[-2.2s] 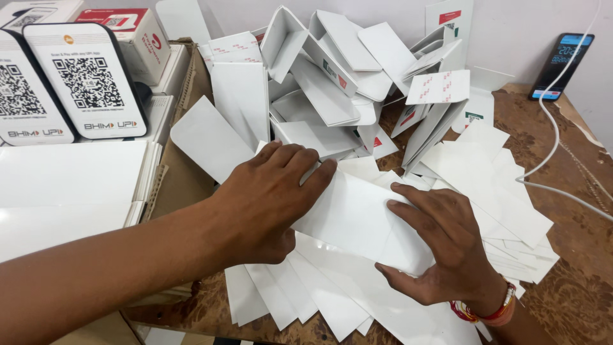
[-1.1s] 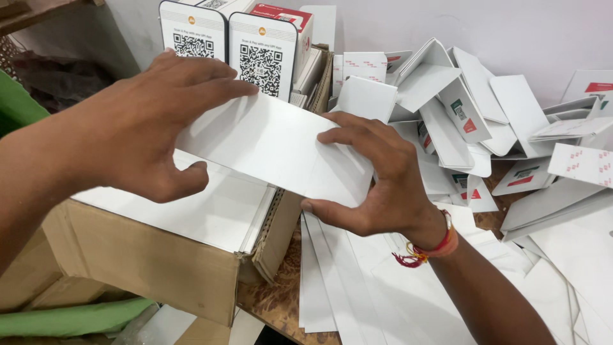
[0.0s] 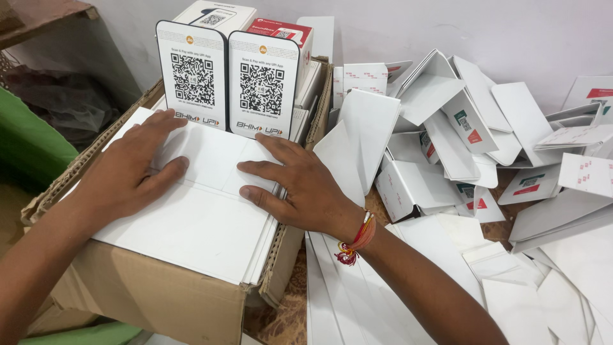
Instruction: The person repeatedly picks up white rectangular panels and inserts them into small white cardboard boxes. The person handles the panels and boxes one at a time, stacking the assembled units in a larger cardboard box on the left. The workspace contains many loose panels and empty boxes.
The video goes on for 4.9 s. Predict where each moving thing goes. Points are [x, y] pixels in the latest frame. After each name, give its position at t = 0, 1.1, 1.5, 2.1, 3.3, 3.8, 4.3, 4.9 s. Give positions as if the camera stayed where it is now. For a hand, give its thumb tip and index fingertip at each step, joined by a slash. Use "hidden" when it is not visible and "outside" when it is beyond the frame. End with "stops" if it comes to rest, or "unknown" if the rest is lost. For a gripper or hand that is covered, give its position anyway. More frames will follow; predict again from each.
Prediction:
white rectangular panel: [216, 158] [186, 153] [186, 153] [186, 153] [186, 153] hidden hidden hidden
white rectangular panel: hidden outside outside outside [414, 219] [280, 157] [199, 152] [200, 155]
left hand: [181, 164]/[181, 123] [372, 262]/[398, 223] [432, 300]/[464, 272] [411, 342]/[460, 304] [361, 236]/[417, 161] [204, 179]/[259, 81] [180, 180]/[172, 122] [161, 137]/[132, 108]
right hand: [246, 195]/[243, 170] [432, 258]/[439, 218] outside/[487, 294] outside/[481, 315] [470, 305]/[502, 214] [335, 236]/[336, 163] [243, 195]/[234, 177] [249, 192]/[249, 173]

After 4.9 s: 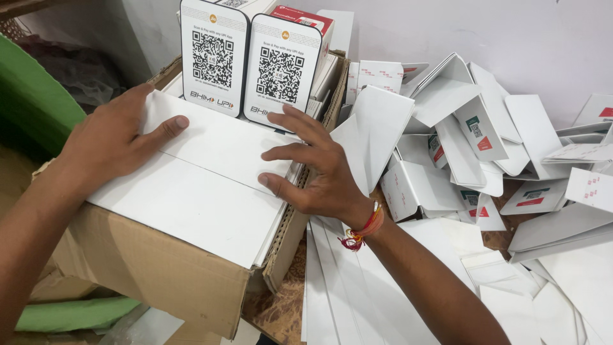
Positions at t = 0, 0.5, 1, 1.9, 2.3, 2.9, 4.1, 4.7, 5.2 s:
white rectangular panel: hidden hidden hidden outside outside [466, 317] [270, 183] [181, 189] [177, 202]
left hand: [182, 123]/[154, 92] [238, 136]/[206, 81] [406, 252]/[426, 181] [438, 337]/[480, 303] outside/[526, 294] [442, 333]/[500, 271] [177, 171]/[228, 74] [159, 148]/[141, 113] [137, 154]/[129, 141]
right hand: [266, 183]/[267, 165] [338, 205]/[350, 180] [447, 266]/[460, 242] [483, 342]/[525, 302] outside/[504, 306] outside/[498, 330] [357, 281]/[363, 222] [248, 267]/[258, 209] [231, 273]/[249, 223]

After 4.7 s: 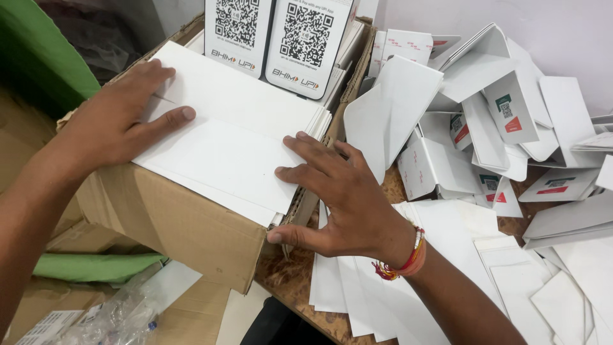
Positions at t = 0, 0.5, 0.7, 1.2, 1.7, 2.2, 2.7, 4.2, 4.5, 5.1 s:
white rectangular panel: [206, 158] [202, 171] [204, 169] [209, 168] [212, 163] stops
left hand: [183, 114]/[164, 76] [163, 118]/[154, 105] [166, 112]/[152, 98] [183, 109]/[137, 78] [168, 99]/[143, 74] [148, 84]/[111, 81] [131, 74]/[118, 88] [466, 237]/[485, 187] [480, 280]/[505, 245] [432, 304]/[464, 259]
right hand: [276, 241]/[287, 183] [260, 246]/[278, 197] [265, 239]/[280, 200] [264, 238]/[281, 187] [259, 231]/[269, 186] [270, 233]/[320, 169] [255, 242]/[310, 174] [468, 314]/[500, 267] [474, 323]/[495, 275] outside/[491, 324]

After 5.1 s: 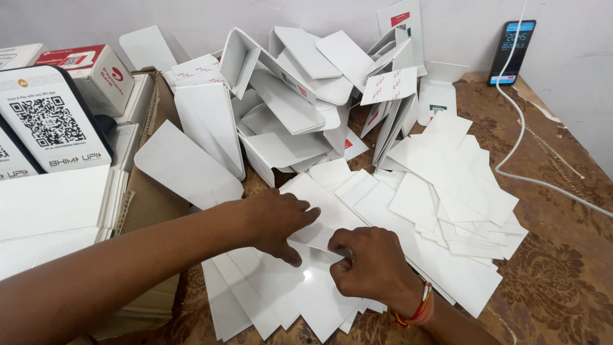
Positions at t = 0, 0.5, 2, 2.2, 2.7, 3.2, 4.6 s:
white rectangular panel: [324, 218] [324, 221] [10, 201] [24, 201] [31, 197] [15, 195] [15, 195]
left hand: [291, 266]/[310, 212] [313, 263]/[289, 213] outside outside outside [135, 212]/[100, 161] [288, 255]/[300, 219]
right hand: [347, 267]/[338, 253] [344, 255]/[333, 241] [21, 229]/[25, 202] [31, 227]/[37, 199] [67, 230]/[63, 183] [236, 204]/[242, 158] [346, 281]/[339, 217]

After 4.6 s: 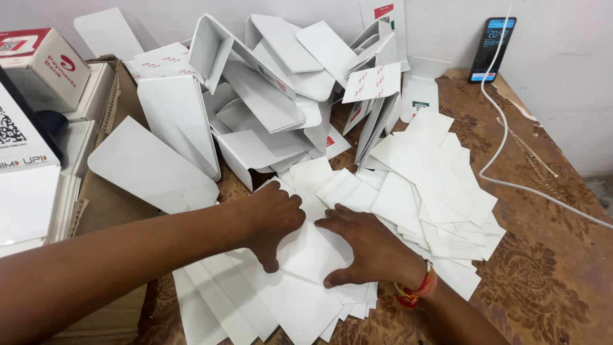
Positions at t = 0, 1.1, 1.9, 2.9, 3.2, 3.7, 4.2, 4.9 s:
white rectangular panel: [311, 244] [113, 229] outside outside stops
left hand: [265, 264]/[277, 224] [17, 298]/[29, 177] outside [157, 340]/[117, 322] [287, 237]/[297, 201] [273, 267]/[300, 208] [272, 258]/[292, 203] [273, 255]/[287, 196]
right hand: [327, 289]/[319, 221] [137, 295]/[111, 214] outside [238, 235]/[239, 209] [305, 255]/[309, 205] [319, 256]/[310, 202] [312, 255]/[299, 210] [292, 206]/[302, 197]

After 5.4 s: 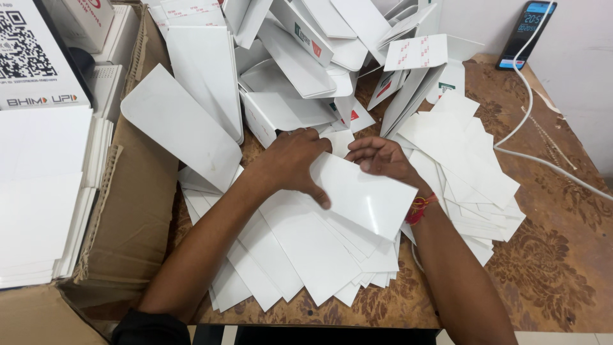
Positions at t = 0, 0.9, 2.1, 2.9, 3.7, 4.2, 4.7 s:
white rectangular panel: [347, 190] [325, 139] [325, 163] [315, 140] [326, 125] [313, 134] [306, 122]
left hand: [321, 208]/[321, 157] [308, 120]/[292, 109] [298, 205]/[308, 136] [277, 177]/[295, 118] [283, 170]/[298, 115] [277, 171]/[292, 115] [277, 169]/[290, 113]
right hand: [363, 165]/[352, 149] [415, 134]/[373, 128] [392, 130]/[387, 130] [377, 136]/[375, 134] [371, 151]/[374, 143] [356, 157]/[359, 139] [348, 157]/[352, 127]

